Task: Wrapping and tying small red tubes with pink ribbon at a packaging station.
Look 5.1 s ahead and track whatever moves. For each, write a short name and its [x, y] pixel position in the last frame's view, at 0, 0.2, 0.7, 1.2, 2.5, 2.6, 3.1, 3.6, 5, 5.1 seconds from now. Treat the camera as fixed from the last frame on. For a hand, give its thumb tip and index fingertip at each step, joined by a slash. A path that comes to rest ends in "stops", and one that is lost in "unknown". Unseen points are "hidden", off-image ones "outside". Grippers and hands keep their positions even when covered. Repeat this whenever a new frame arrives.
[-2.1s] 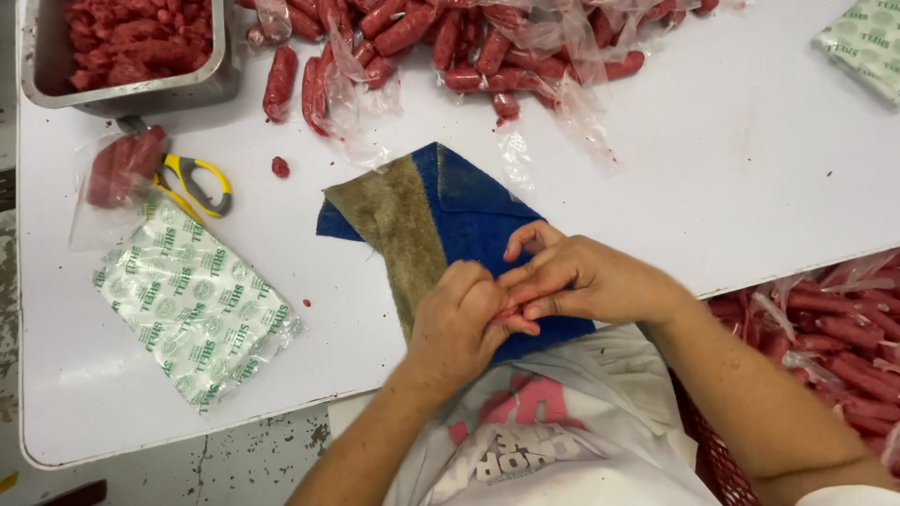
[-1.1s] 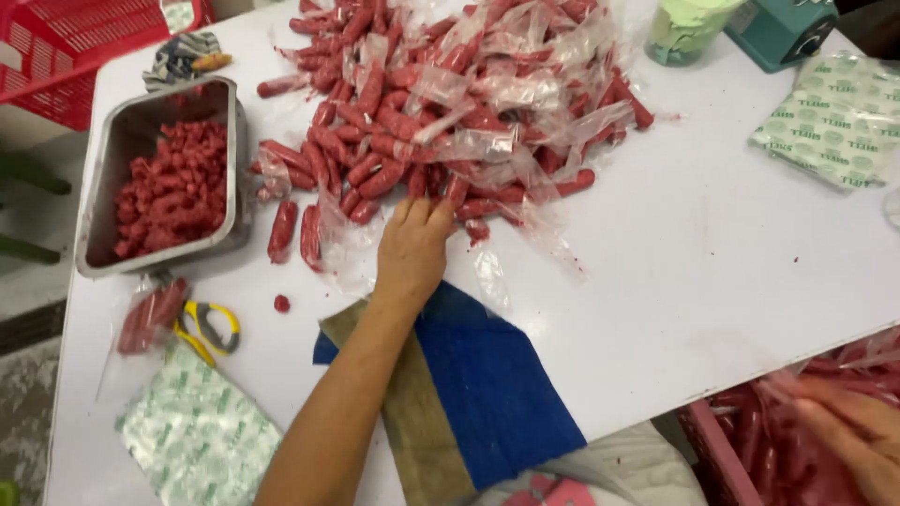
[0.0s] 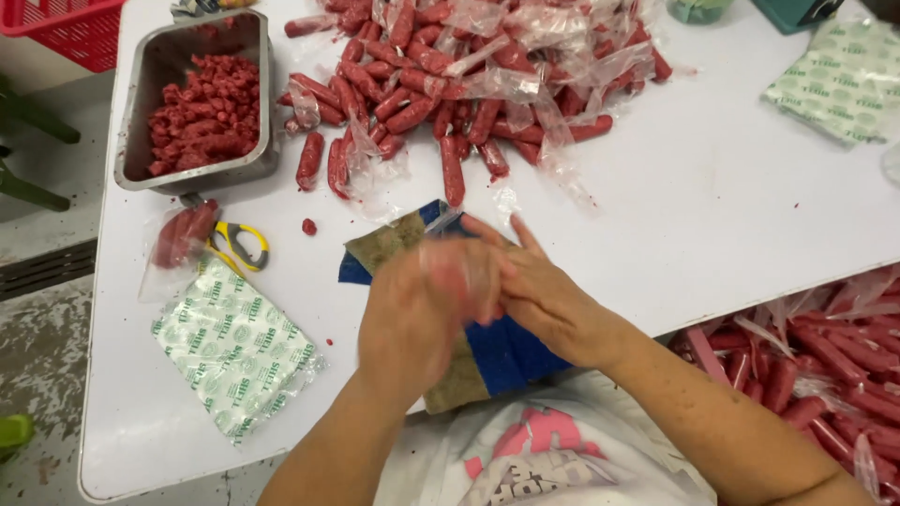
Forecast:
red sausage in clear wrap: [475, 285] [504, 307] [499, 438] [492, 331] hidden hidden hidden hidden hidden hidden
red sausage in clear wrap: [451, 170] [451, 170] [451, 170] [451, 170] [452, 166] [456, 179] [546, 292] [515, 430] [503, 304] [498, 316]
left hand: [428, 257]/[459, 300] [419, 366]/[463, 362] [484, 394]/[497, 402] [498, 330]/[479, 345] [452, 230]/[449, 225] [447, 216]/[457, 229] [423, 295]/[428, 297] [511, 460]/[489, 461] [523, 346]/[510, 286] [521, 357]/[501, 310]
right hand: [499, 291]/[473, 303] [483, 367]/[485, 364] [539, 421]/[536, 423] [514, 337]/[513, 351] [765, 335]/[769, 289] [717, 301]/[708, 254] [534, 298]/[541, 320] [552, 433]/[536, 453] [511, 328]/[507, 335] [507, 336]/[497, 343]

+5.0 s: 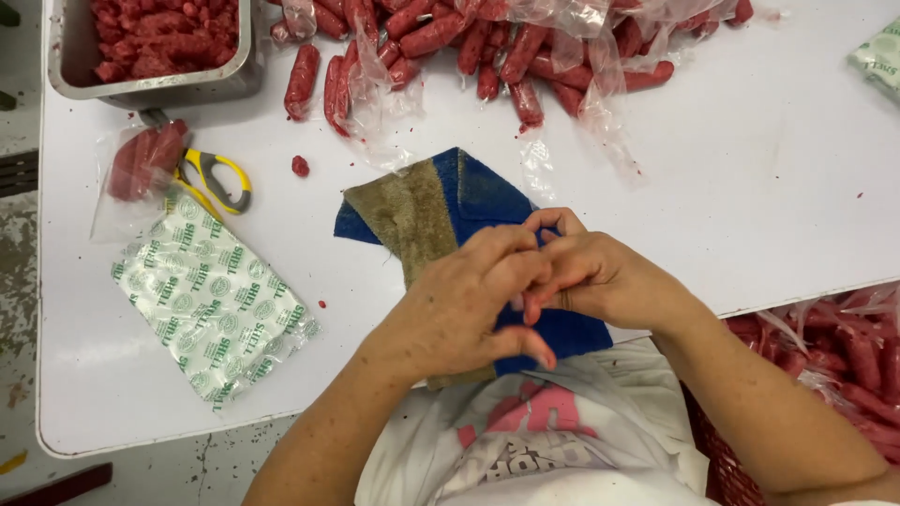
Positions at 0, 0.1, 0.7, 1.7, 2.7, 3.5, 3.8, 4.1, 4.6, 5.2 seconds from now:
red sausage in clear wrap: [534, 288] [525, 302] [528, 279] [538, 325] [559, 460] [526, 301] [519, 305] [537, 280] [836, 361] [821, 388]
left hand: [552, 339]/[543, 265] [545, 349]/[524, 289] [524, 298]/[522, 287] [535, 311]/[554, 304] [496, 446]/[499, 453] [520, 340]/[504, 330] [539, 334]/[511, 310] [510, 296]/[514, 281] [593, 217]/[605, 163] [636, 174]/[657, 175]
right hand: [531, 308]/[525, 315] [525, 317]/[513, 323] [499, 296]/[499, 282] [529, 322]/[505, 311] [567, 456]/[564, 474] [528, 322]/[519, 343] [519, 316]/[508, 308] [513, 296]/[527, 275] [732, 324]/[685, 324] [778, 397]/[756, 375]

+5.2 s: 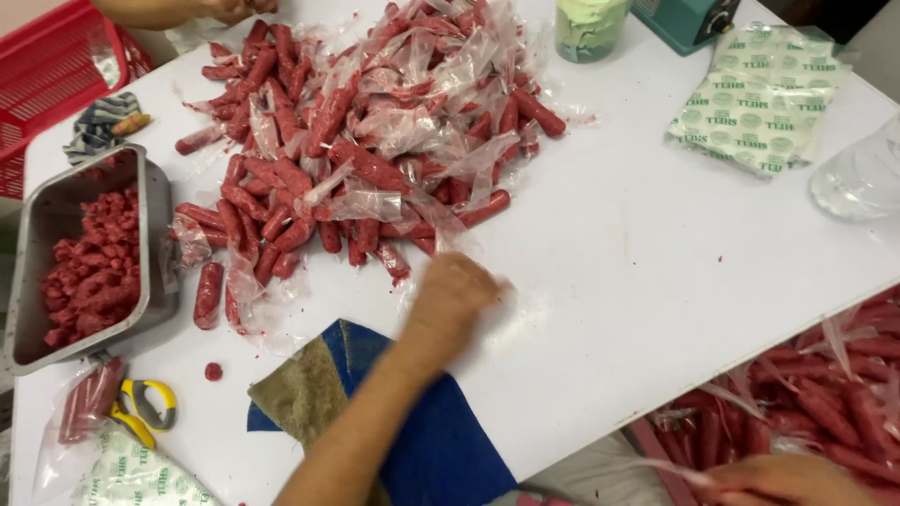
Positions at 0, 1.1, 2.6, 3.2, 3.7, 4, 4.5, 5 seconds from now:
red sausage in clear wrap: hidden [389, 418] [369, 450] outside outside outside outside [196, 497]
left hand: [491, 313]/[511, 308] [382, 298]/[387, 288] [321, 403]/[358, 382] outside outside outside/[373, 481] [271, 473]/[284, 476] outside
right hand: [723, 500]/[699, 473] [400, 333]/[375, 319] [391, 390]/[376, 402] outside/[380, 482] outside outside [42, 294]/outside outside

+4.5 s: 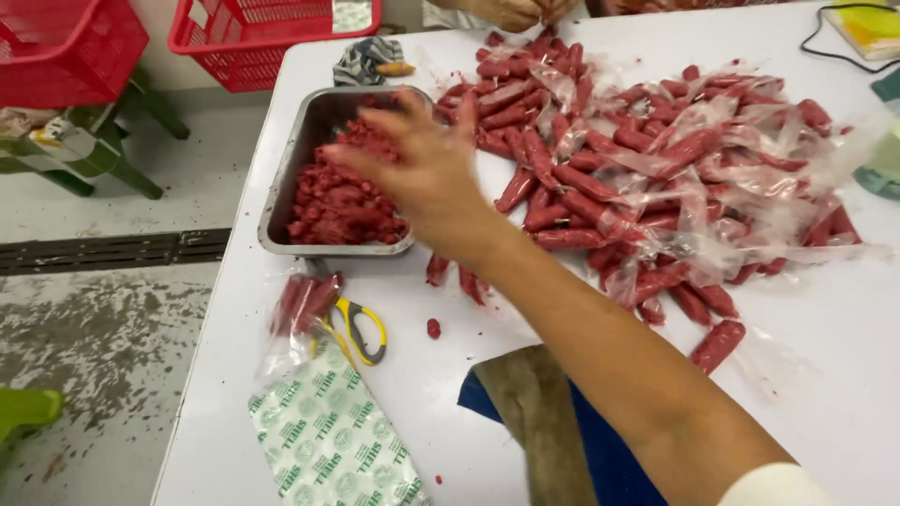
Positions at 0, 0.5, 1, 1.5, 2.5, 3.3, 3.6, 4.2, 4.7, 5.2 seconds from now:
red sausage in clear wrap: outside [502, 439] [581, 470] [613, 467] [628, 505] hidden hidden hidden hidden hidden
red sausage in clear wrap: [716, 347] [716, 347] [716, 347] [716, 347] [716, 347] [719, 411] [715, 424] [630, 484] [623, 492] [635, 496]
left hand: [456, 432]/[452, 439] [497, 478]/[508, 486] outside outside outside/[649, 505] [843, 367]/[839, 367] [811, 412]/[837, 394] outside outside outside/[646, 502]
right hand: [408, 177]/[367, 165] [542, 472]/[523, 487] outside [649, 492]/[643, 495] [630, 502]/[612, 472] [742, 399]/[717, 372] [760, 464]/[718, 451] outside outside/[684, 499] outside

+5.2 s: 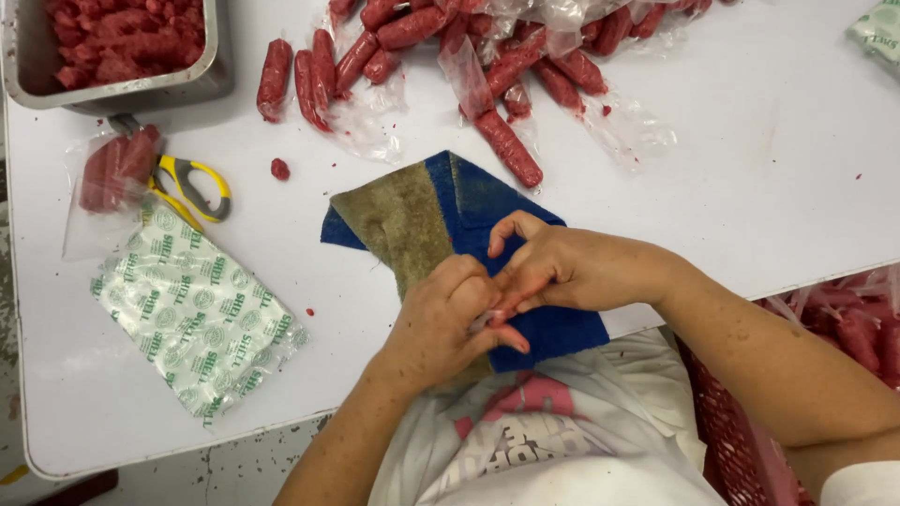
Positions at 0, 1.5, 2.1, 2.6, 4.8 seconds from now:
red sausage in clear wrap: [502, 302] [510, 290] [512, 334] hidden hidden
red sausage in clear wrap: [508, 148] [508, 148] [508, 148] [545, 165] hidden
left hand: [526, 344]/[495, 300] [525, 349]/[501, 306] [518, 301]/[508, 292] [539, 124]/[568, 123] [314, 343]/[308, 315]
right hand: [510, 317]/[494, 324] [496, 287]/[489, 268] [530, 330]/[517, 351] [653, 267]/[685, 176] outside

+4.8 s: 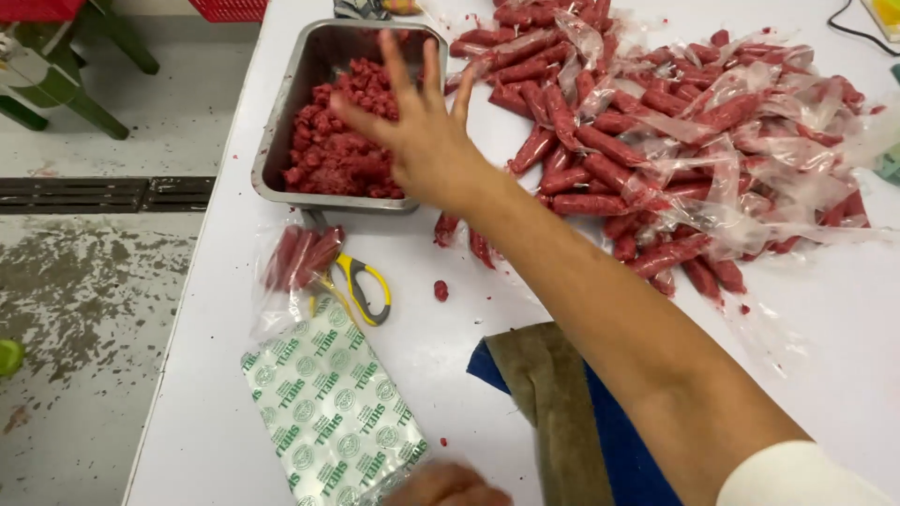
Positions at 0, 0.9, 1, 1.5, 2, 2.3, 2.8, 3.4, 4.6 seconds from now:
red sausage in clear wrap: hidden [627, 447] [637, 486] [681, 497] [671, 483] [660, 465] outside hidden hidden
red sausage in clear wrap: [499, 215] [499, 215] [499, 215] [499, 215] [499, 215] [499, 215] [499, 215] [565, 318] [734, 501]
left hand: [497, 505]/[499, 474] outside outside outside outside/[659, 494] outside/[628, 471] [633, 408]/[627, 416] [589, 282]/[597, 279] outside
right hand: [414, 138]/[325, 90] outside outside outside outside [649, 474]/[668, 455] [654, 494]/[626, 501] [780, 422]/[747, 381] [696, 481]/[637, 434]

